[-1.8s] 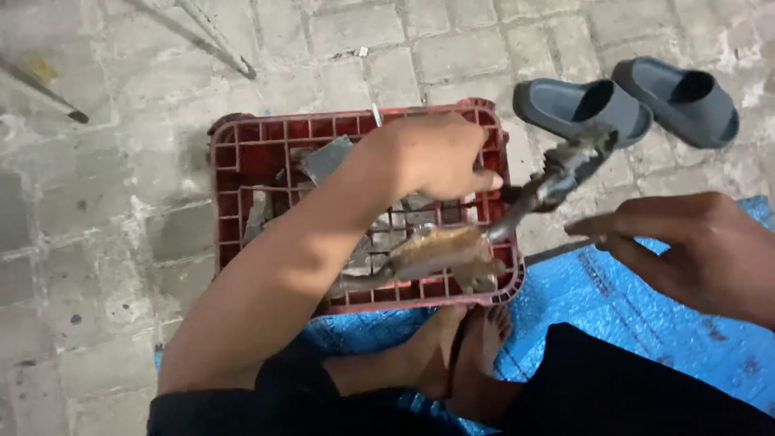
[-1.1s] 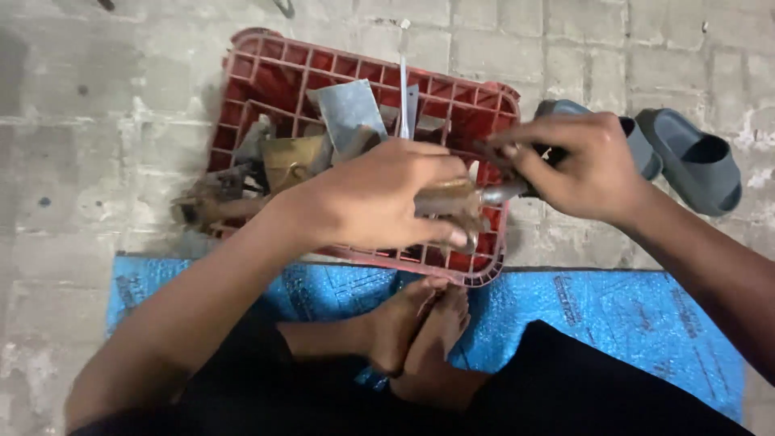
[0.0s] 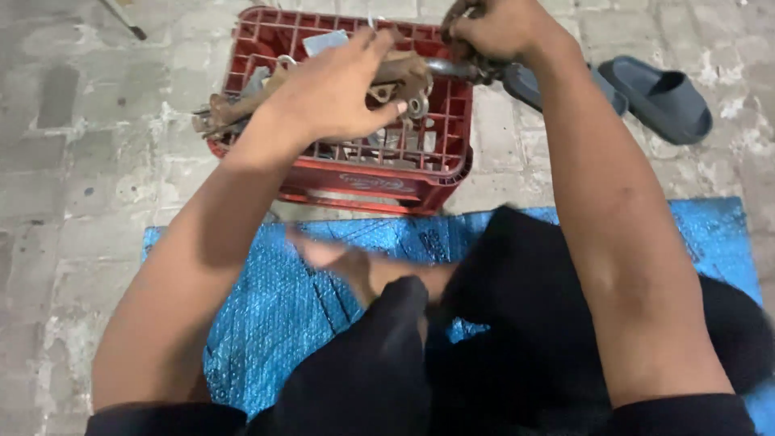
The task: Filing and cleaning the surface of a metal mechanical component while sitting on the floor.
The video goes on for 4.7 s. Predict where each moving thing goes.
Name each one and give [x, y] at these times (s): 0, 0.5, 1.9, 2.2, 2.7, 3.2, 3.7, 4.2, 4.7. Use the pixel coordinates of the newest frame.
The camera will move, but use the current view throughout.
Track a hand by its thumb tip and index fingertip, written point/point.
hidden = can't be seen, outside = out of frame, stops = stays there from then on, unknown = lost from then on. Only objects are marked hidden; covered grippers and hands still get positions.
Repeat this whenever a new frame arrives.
long rusty metal mechanical component: [363, 79] [378, 132] [389, 126] [391, 123] [393, 124] [395, 124] [394, 122] stops
left hand: [389, 103]/[388, 31] [414, 159]/[405, 99] [409, 142]/[404, 72] [405, 151]/[393, 63] [401, 130]/[395, 68] [397, 125]/[396, 68] [407, 132]/[404, 75] stops
right hand: [461, 32]/[453, 27] [472, 64]/[463, 60] [458, 133]/[456, 118] [435, 128]/[450, 84] [433, 138]/[448, 92] [435, 143]/[453, 100] [431, 119]/[475, 80] [435, 104]/[441, 78] [438, 110]/[444, 81]

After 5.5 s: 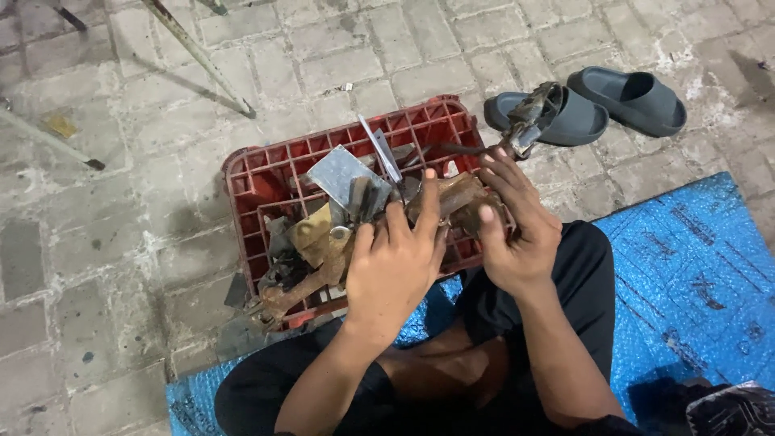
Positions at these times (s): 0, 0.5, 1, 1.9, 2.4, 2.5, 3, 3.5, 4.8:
right hand: [480, 202]/[482, 172] [475, 192]/[477, 170] [481, 196]/[475, 178] [475, 219]/[486, 183] [458, 219]/[477, 173] [460, 213]/[474, 177] [482, 188]/[476, 175] [487, 189]/[480, 176] [480, 198]/[485, 175]

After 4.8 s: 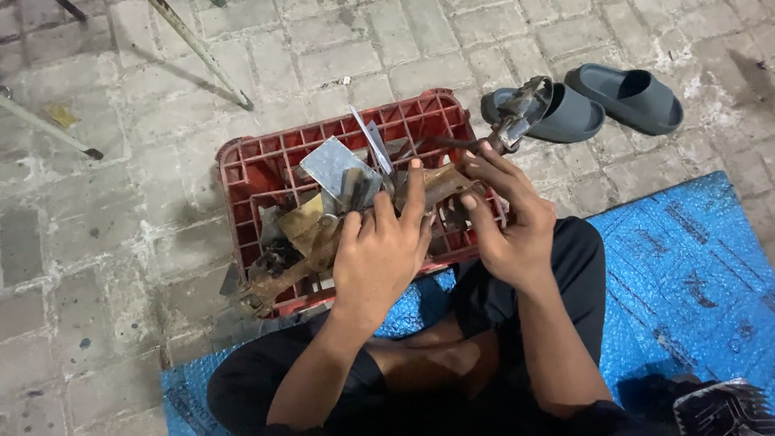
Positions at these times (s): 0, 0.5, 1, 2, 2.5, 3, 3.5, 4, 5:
left hand: [426, 213]/[418, 162] [427, 215]/[417, 165] [426, 216]/[418, 164] [425, 215]/[420, 163] [424, 211]/[419, 158] [425, 209]/[419, 155] [433, 215]/[417, 156] [441, 222]/[421, 156] [442, 225]/[421, 156]
right hand: [464, 190]/[469, 167] [461, 199]/[467, 177] [456, 192]/[461, 173] [441, 205]/[464, 168] [455, 193]/[467, 169] [452, 193]/[465, 171] [451, 198]/[466, 171] [467, 203]/[472, 168] [458, 205]/[473, 169]

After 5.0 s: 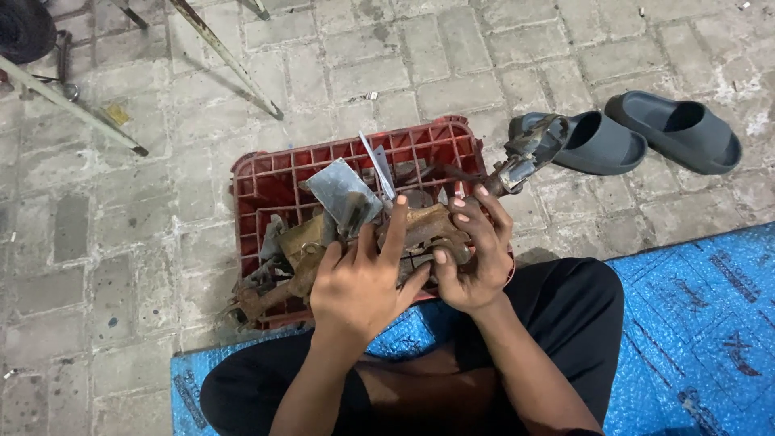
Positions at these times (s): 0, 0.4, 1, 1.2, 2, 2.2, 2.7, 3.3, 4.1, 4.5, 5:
long rusty metal mechanical component: [390, 233] [390, 232] [391, 231] [390, 231] [387, 234] [388, 233] [389, 233] [396, 239] [410, 236] stops
left hand: [424, 262]/[401, 195] [423, 263]/[401, 194] [432, 267]/[401, 192] [423, 268]/[401, 194] [425, 264]/[400, 192] [430, 274]/[403, 193] [434, 269]/[405, 193] [434, 266]/[405, 194] [457, 252]/[447, 206] [455, 243]/[444, 199] [442, 242]/[438, 200]
right hand: [435, 247]/[454, 212] [434, 245]/[454, 212] [436, 252]/[453, 213] [438, 242]/[452, 212] [432, 252]/[451, 215] [441, 260]/[451, 219] [442, 259]/[455, 223] [438, 247]/[459, 218] [477, 270]/[459, 216] [479, 243]/[464, 210] [467, 239]/[460, 213]

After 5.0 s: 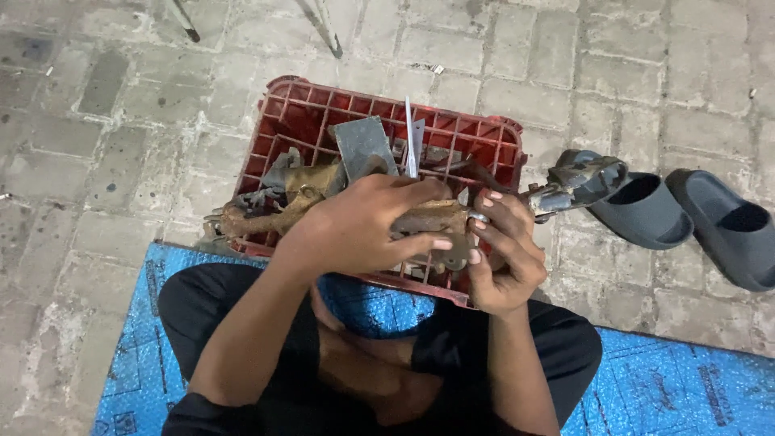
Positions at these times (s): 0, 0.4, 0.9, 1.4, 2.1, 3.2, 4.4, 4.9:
left hand: [436, 241]/[452, 199] [448, 245]/[450, 195] [450, 241]/[451, 199] [442, 245]/[444, 199] [455, 241]/[444, 192] [445, 240]/[439, 193] [452, 240]/[442, 190] [444, 242]/[438, 186]

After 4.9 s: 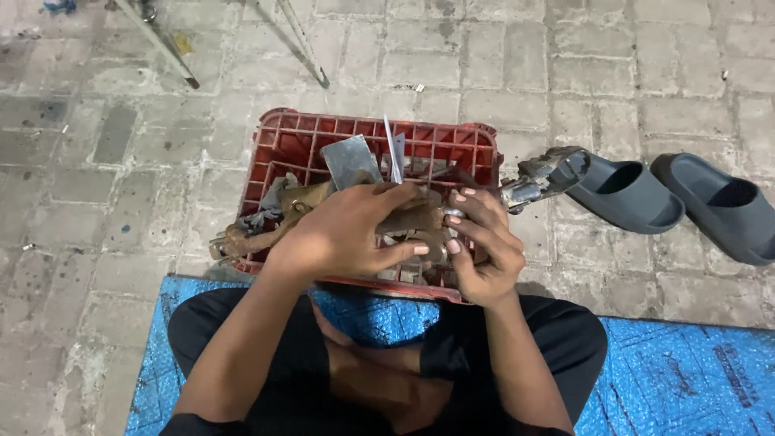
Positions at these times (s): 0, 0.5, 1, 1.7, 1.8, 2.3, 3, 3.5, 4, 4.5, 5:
left hand: [418, 244]/[411, 194] [411, 239]/[407, 193] [420, 238]/[413, 195] [414, 244]/[409, 195] [425, 251]/[417, 197] [434, 267]/[421, 197] [415, 252]/[413, 193] [401, 235]/[417, 177] [405, 240]/[417, 191] [416, 240]/[418, 190] [411, 241]/[409, 187]
right hand: [446, 239]/[447, 220] [447, 238]/[445, 221] [448, 237]/[447, 220] [447, 238]/[447, 221] [446, 237]/[446, 220] [447, 237]/[448, 220] [447, 238]/[451, 222] [448, 238]/[450, 220] [449, 246]/[451, 218] [423, 238]/[450, 210] [423, 234]/[445, 214]

